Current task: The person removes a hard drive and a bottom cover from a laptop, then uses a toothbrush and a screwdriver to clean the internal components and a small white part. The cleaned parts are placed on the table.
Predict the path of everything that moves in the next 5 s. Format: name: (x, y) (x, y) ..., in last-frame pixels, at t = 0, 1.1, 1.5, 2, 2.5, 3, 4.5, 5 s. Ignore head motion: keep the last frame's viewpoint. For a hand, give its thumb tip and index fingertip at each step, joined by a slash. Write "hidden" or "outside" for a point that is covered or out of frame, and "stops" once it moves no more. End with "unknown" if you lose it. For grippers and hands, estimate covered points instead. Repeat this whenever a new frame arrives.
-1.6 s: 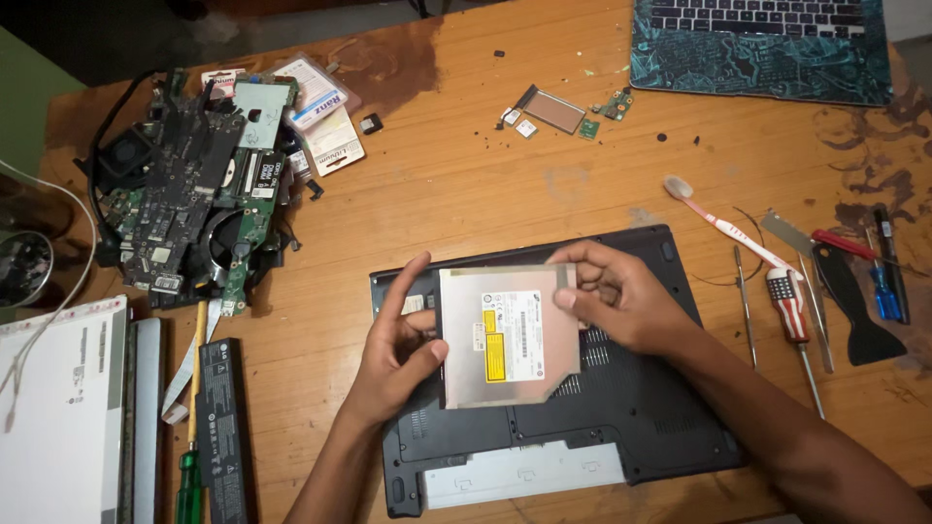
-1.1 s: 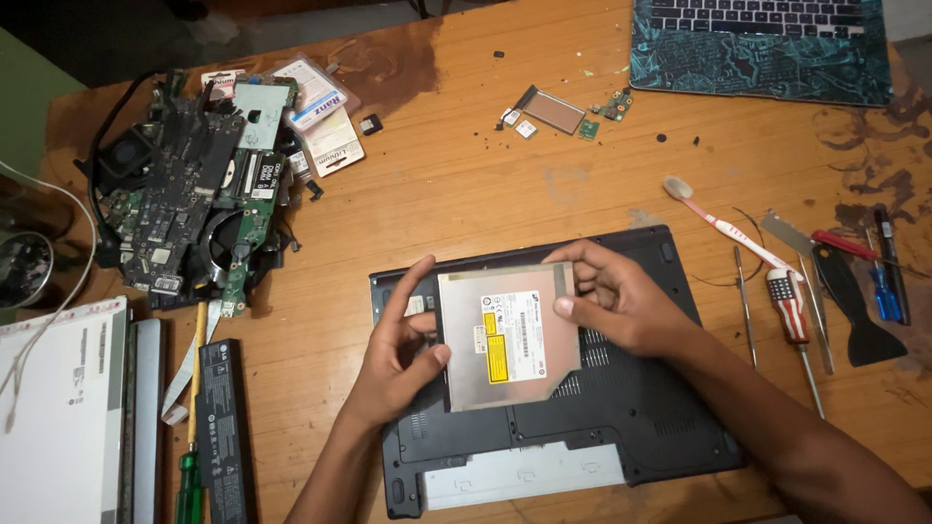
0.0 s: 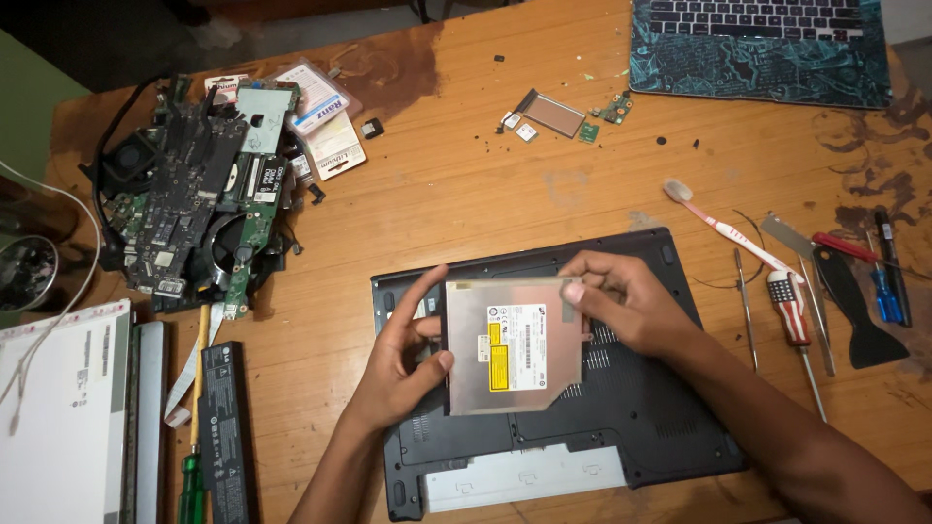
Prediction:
silver optical drive: (511, 344) (517, 337) (520, 335) (517, 340) (485, 293) (480, 293) (486, 303) (488, 304)
left hand: (454, 358)/(438, 272) (449, 360)/(447, 284) (453, 357)/(466, 328) (449, 355)/(460, 324) (424, 330)/(422, 288) (417, 333)/(420, 290) (428, 335)/(396, 266) (437, 338)/(398, 267)
right hand: (568, 293)/(560, 299) (575, 312)/(573, 303) (572, 340)/(579, 319) (568, 341)/(566, 318) (583, 318)/(551, 316) (589, 320)/(552, 316) (572, 297)/(565, 296) (573, 294)/(566, 290)

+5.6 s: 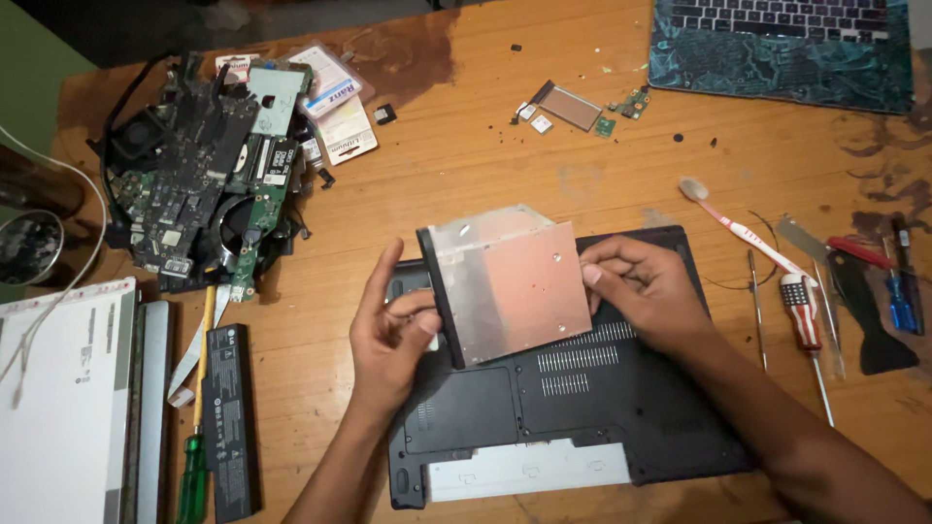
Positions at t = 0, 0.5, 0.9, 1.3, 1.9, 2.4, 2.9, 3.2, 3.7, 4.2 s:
silver optical drive: (507, 287) (540, 277) (534, 289) (510, 283) (491, 283) (390, 216) (388, 211) (397, 216) (403, 223) (403, 223)
left hand: (437, 317)/(395, 245) (190, 309)/(225, 270) (387, 294)/(403, 263) (466, 342)/(427, 253) (424, 318)/(399, 250) (353, 268)/(336, 241) (362, 266)/(345, 236) (372, 270)/(358, 236) (497, 403)/(500, 357) (474, 369)/(504, 349)
right hand: (592, 274)/(580, 272) (619, 255)/(603, 254) (615, 261)/(603, 256) (596, 273)/(587, 275) (585, 292)/(569, 290) (593, 272)/(577, 280) (601, 258)/(585, 267) (606, 253)/(590, 262) (644, 232)/(632, 231) (804, 243)/(809, 239)

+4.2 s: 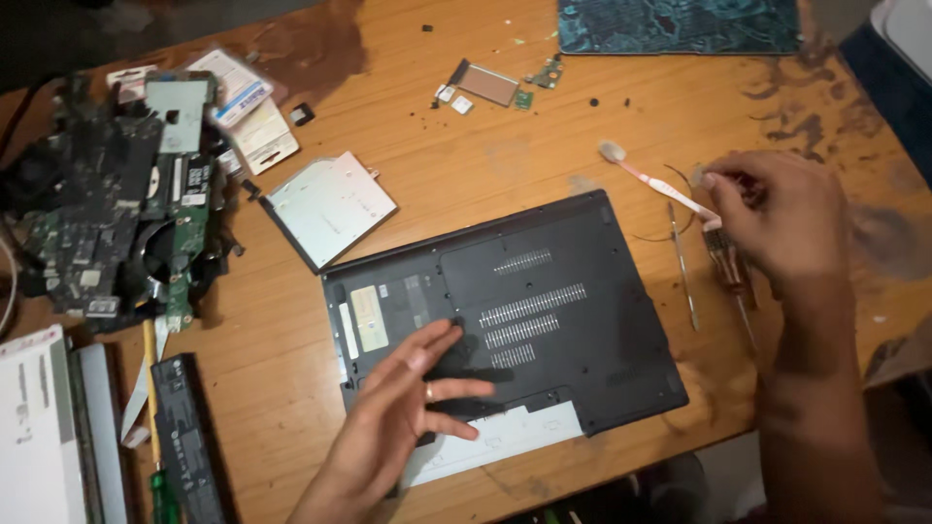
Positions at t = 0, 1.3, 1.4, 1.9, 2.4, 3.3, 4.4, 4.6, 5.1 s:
thin metal pry tool: (681, 268) (764, 229) (704, 243) (579, 349) (472, 439) (370, 368) (382, 357) (384, 365) (386, 334)
left hand: (418, 352)/(449, 325) (432, 366)/(405, 319) (430, 369)/(392, 317) (407, 374)/(369, 333) (465, 463)/(475, 435) (386, 365)/(382, 357) (387, 365)/(379, 362) (391, 369)/(392, 356) (393, 337)/(366, 339)
right hand: (714, 178)/(719, 173) (782, 205)/(768, 208) (721, 251)/(688, 254) (614, 303)/(608, 301) (474, 406)/(497, 407) (583, 336)/(610, 346) (559, 321)/(588, 326) stops

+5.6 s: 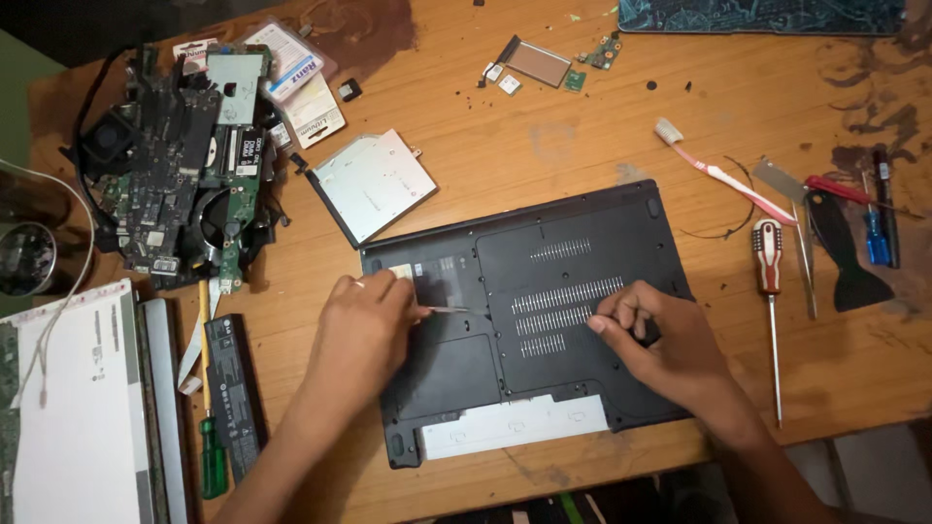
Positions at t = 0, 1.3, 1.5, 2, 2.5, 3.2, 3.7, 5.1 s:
thin metal pry tool: (422, 307) (426, 314) (425, 317) (424, 316) (423, 317) (422, 318) (424, 318) (334, 342)
left hand: (427, 308)/(409, 309) (421, 330)/(427, 307) (435, 341)/(427, 314) (437, 350)/(428, 309) unknown
right hand: (595, 323)/(623, 324) (562, 342)/(570, 324) (521, 355)/(499, 328) (516, 394)/(493, 332) (493, 380)/(479, 334) (501, 411)/(488, 358) (494, 412)/(489, 358) (481, 403)/(495, 351)

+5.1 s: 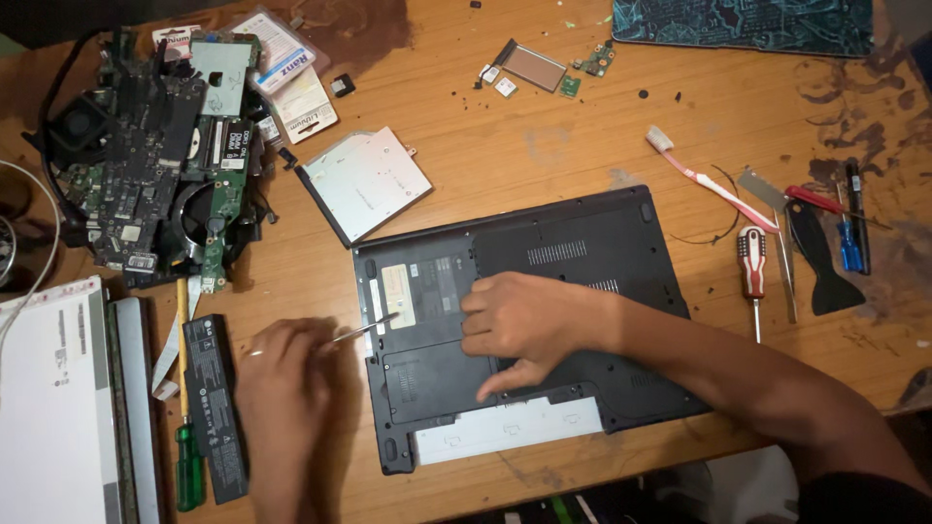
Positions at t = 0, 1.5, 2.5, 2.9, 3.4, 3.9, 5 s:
thin metal pry tool: (332, 339) (313, 356) stops
black vented laptop cover with copper lining: (568, 303) (570, 291) (572, 299) (568, 299) (596, 302) (738, 258) (677, 280)
left hand: (318, 348)/(326, 332) (487, 233)/(480, 232) (486, 234)/(484, 240) (479, 228)/(481, 235) (477, 221)/(492, 226) (480, 225)/(494, 234) (551, 305)/(558, 287)
right hand: (484, 401)/(496, 348) (510, 242)/(527, 218) (525, 350)/(525, 321) (532, 410)/(488, 382) (563, 409)/(529, 378) (813, 360)/(771, 323) (821, 147)/(715, 169)

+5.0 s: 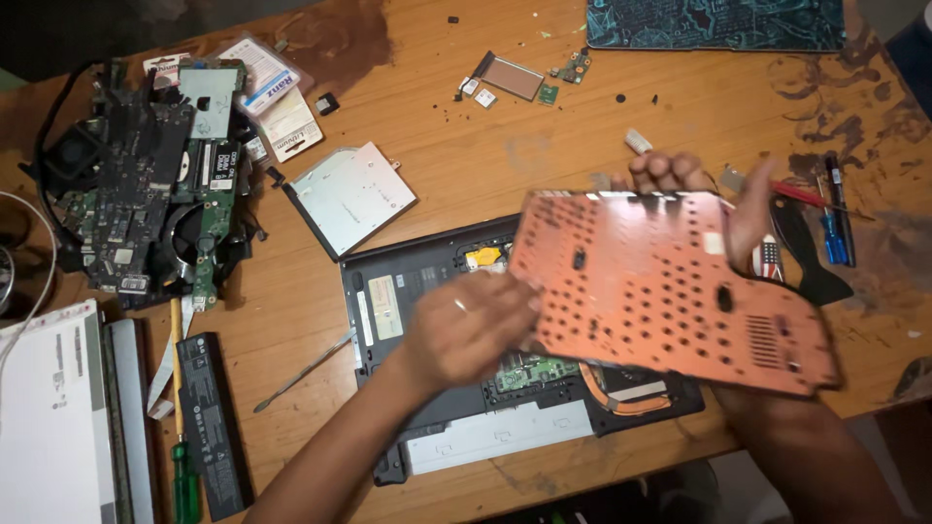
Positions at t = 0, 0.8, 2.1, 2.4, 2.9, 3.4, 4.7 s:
black vented laptop cover with copper lining: (655, 288) (492, 121) (500, 137) stops
black laptop: (511, 333) (511, 333) (486, 352) stops
left hand: (534, 317)/(539, 299) (433, 182)/(449, 151) (358, 289)/(341, 270) (307, 340)/(286, 338) (303, 312)/(291, 313) (337, 297)/(324, 299) (401, 308)/(390, 307)
right hand: (785, 157)/(686, 182) (802, 147)/(715, 151) (594, 195)/(589, 212) (607, 184)/(600, 200) (581, 220)/(591, 217) (553, 263)/(559, 254) (540, 280)/(542, 275)

